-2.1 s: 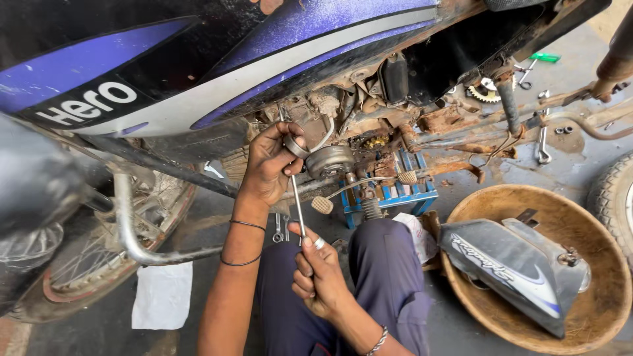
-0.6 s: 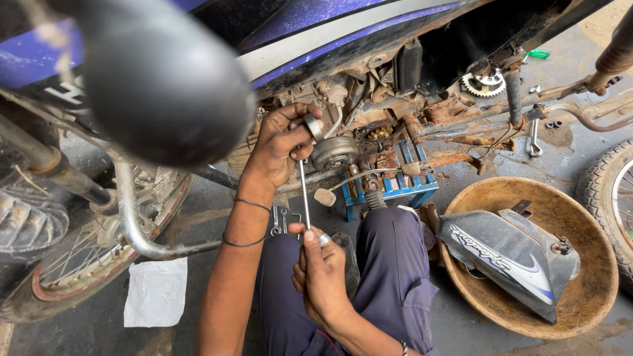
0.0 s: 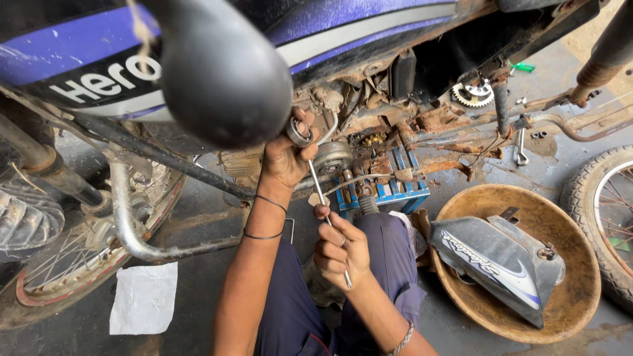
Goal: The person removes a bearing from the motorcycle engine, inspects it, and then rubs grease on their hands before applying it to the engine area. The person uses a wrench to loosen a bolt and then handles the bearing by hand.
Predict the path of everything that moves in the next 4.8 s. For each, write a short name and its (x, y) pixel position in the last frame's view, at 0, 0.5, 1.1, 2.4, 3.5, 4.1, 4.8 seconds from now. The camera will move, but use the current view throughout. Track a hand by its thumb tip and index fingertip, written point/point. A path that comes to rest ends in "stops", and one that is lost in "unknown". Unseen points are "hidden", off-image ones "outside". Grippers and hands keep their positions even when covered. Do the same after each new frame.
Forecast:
steel ball bearing: (298, 133) (292, 142) (294, 142) (306, 140) (302, 144) (260, 198) (299, 250)
long thin metal rod: hidden hidden hidden hidden (50, 294) (210, 299) (276, 304)
left hand: (293, 135)/(299, 116) (292, 137)/(287, 126) (291, 144)/(297, 130) (305, 143)/(310, 135) (303, 145)/(308, 135) (259, 195)/(266, 190) (296, 246)/(303, 247)
right hand: (336, 213)/(329, 213) (314, 219)/(297, 210) (310, 215)/(296, 207) (284, 210)/(276, 197) (269, 209)/(260, 195) (296, 250)/(292, 249) (282, 95)/(280, 105)

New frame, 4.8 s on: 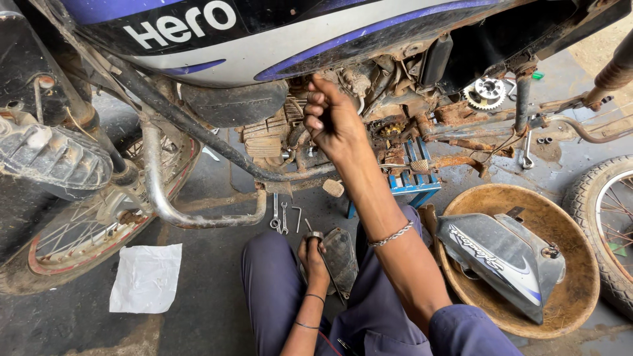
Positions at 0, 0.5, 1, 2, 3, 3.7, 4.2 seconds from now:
steel ball bearing: (316, 235) hidden hidden (333, 229) (340, 119) (334, 122) (333, 149)
left hand: (314, 231)/(320, 233) (331, 243)/(331, 254) (346, 246)/(335, 245) (340, 226)/(334, 208) (343, 115)/(291, 101) (335, 123)/(307, 107) (333, 148)/(294, 111)
right hand: (317, 76)/(314, 86) (314, 84)/(318, 110) (347, 78)/(365, 81) (353, 74)/(356, 74) (357, 99)/(343, 93) (362, 106)/(340, 97) (353, 157)/(344, 120)

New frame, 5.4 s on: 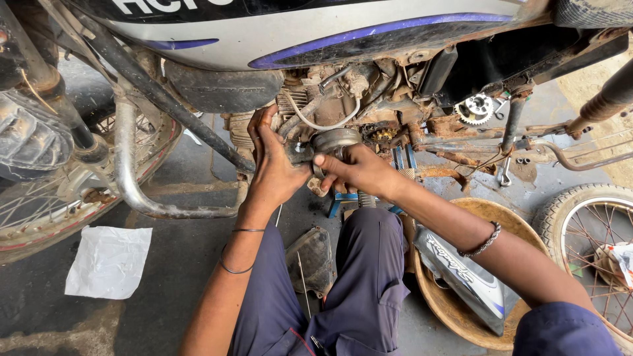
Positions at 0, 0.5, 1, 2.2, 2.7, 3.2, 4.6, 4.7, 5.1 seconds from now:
steel ball bearing: (318, 165) (319, 164) (312, 167) (328, 111) (337, 78) (341, 76) (333, 78) stops
dark rubber fuel hose: (334, 76) (334, 76) (335, 76) (352, 75) hidden hidden hidden hidden hidden
left hand: (318, 161)/(271, 105) (321, 164)/(275, 114) (318, 165)/(274, 119) (327, 111)/(286, 93) (340, 95)/(340, 101) (328, 95)/(340, 100) (300, 90)/(321, 98) (299, 88)/(320, 97) (313, 81)/(334, 100)
right hand: (318, 160)/(327, 181) (342, 142)/(356, 158) (343, 79)/(356, 65) (361, 70)/(359, 68) (318, 95)/(312, 99) (301, 92)/(324, 88) (309, 104)/(316, 105) (304, 103)/(315, 107) (304, 97)/(320, 113)

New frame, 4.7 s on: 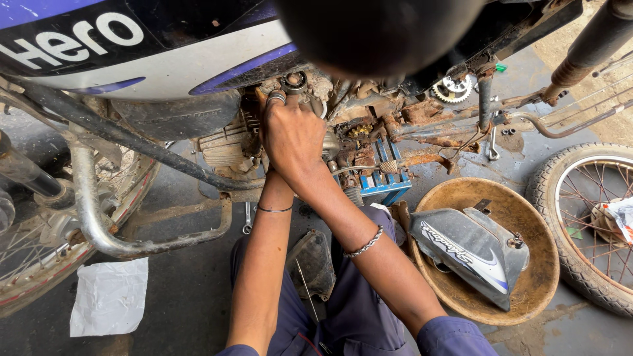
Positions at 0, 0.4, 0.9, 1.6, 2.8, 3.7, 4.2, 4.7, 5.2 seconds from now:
steel ball bearing: (294, 81) (296, 81) (299, 81) (297, 90) (299, 89) (295, 90) stops
left hand: (263, 96)/(285, 102) (275, 87)/(301, 102) (296, 88)/(284, 93) (293, 96)/(278, 92) (297, 96)/(289, 98) (293, 99)/(281, 104) (292, 95)/(278, 103) (290, 97)/(278, 98) (293, 92)/(279, 98)
right hand: (268, 111)/(280, 113) (266, 106)/(286, 119) (299, 99)/(321, 83) (293, 100)/(322, 92) (293, 116)/(308, 97) (327, 98)/(316, 90) (322, 92)/(321, 87) (326, 94)/(326, 93) (326, 99)/(328, 94)

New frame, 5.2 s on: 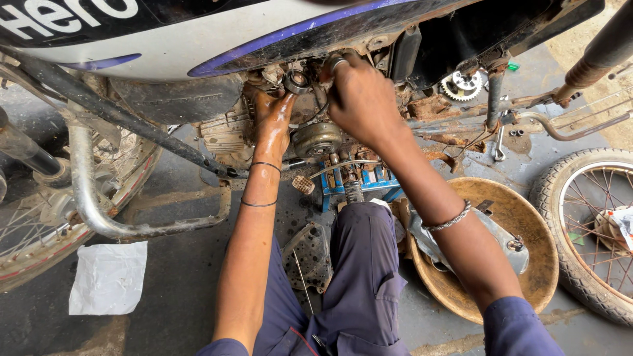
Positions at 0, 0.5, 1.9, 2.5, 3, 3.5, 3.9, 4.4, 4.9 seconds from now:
steel ball bearing: (298, 81) hidden (288, 196) (288, 197) (283, 206) (289, 200) (293, 206) (292, 204) (288, 203)
left hand: (298, 80)/(283, 85) (268, 68)/(281, 70) (291, 194)/(225, 137) (294, 195)/(226, 137) (286, 204)/(234, 140) (289, 201)/(227, 138) (291, 205)/(237, 140) (292, 214)/(238, 152) (296, 204)/(234, 141)
right hand: (331, 88)/(333, 82) (270, 70)/(265, 88) (326, 155)/(326, 202) (312, 168)/(310, 208) (295, 230)/(291, 207) (313, 183)/(327, 224) (297, 185)/(299, 213) (302, 212)/(319, 213) (314, 181)/(316, 224)

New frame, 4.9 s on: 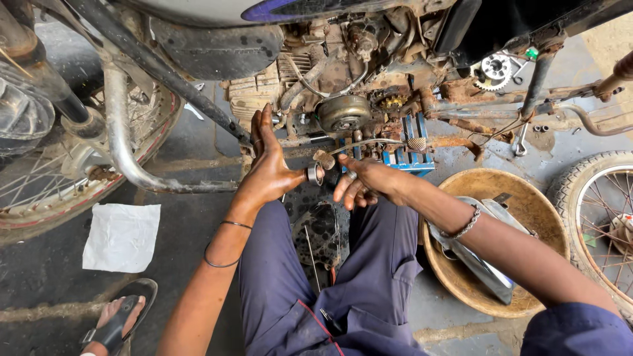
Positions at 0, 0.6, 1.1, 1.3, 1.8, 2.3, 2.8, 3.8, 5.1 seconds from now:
steel ball bearing: (315, 174) (310, 186) (316, 177) (319, 179) (318, 178) (316, 177) (317, 184) (317, 188) (308, 191)
left hand: (323, 175)/(264, 106) (309, 185)/(275, 115) (319, 177)/(265, 111) (323, 180)/(271, 109) (317, 185)/(270, 118) (322, 179)/(268, 109) (305, 186)/(270, 121) (312, 188)/(272, 120) (303, 187)/(265, 120)
right hand: (342, 154)/(339, 198) (332, 210)/(327, 193) (343, 152)/(337, 193) (331, 153)/(329, 187) (333, 179)/(336, 189) (333, 153)/(327, 194) (325, 229)/(339, 199) (316, 198)/(322, 182) (322, 213)/(326, 197)

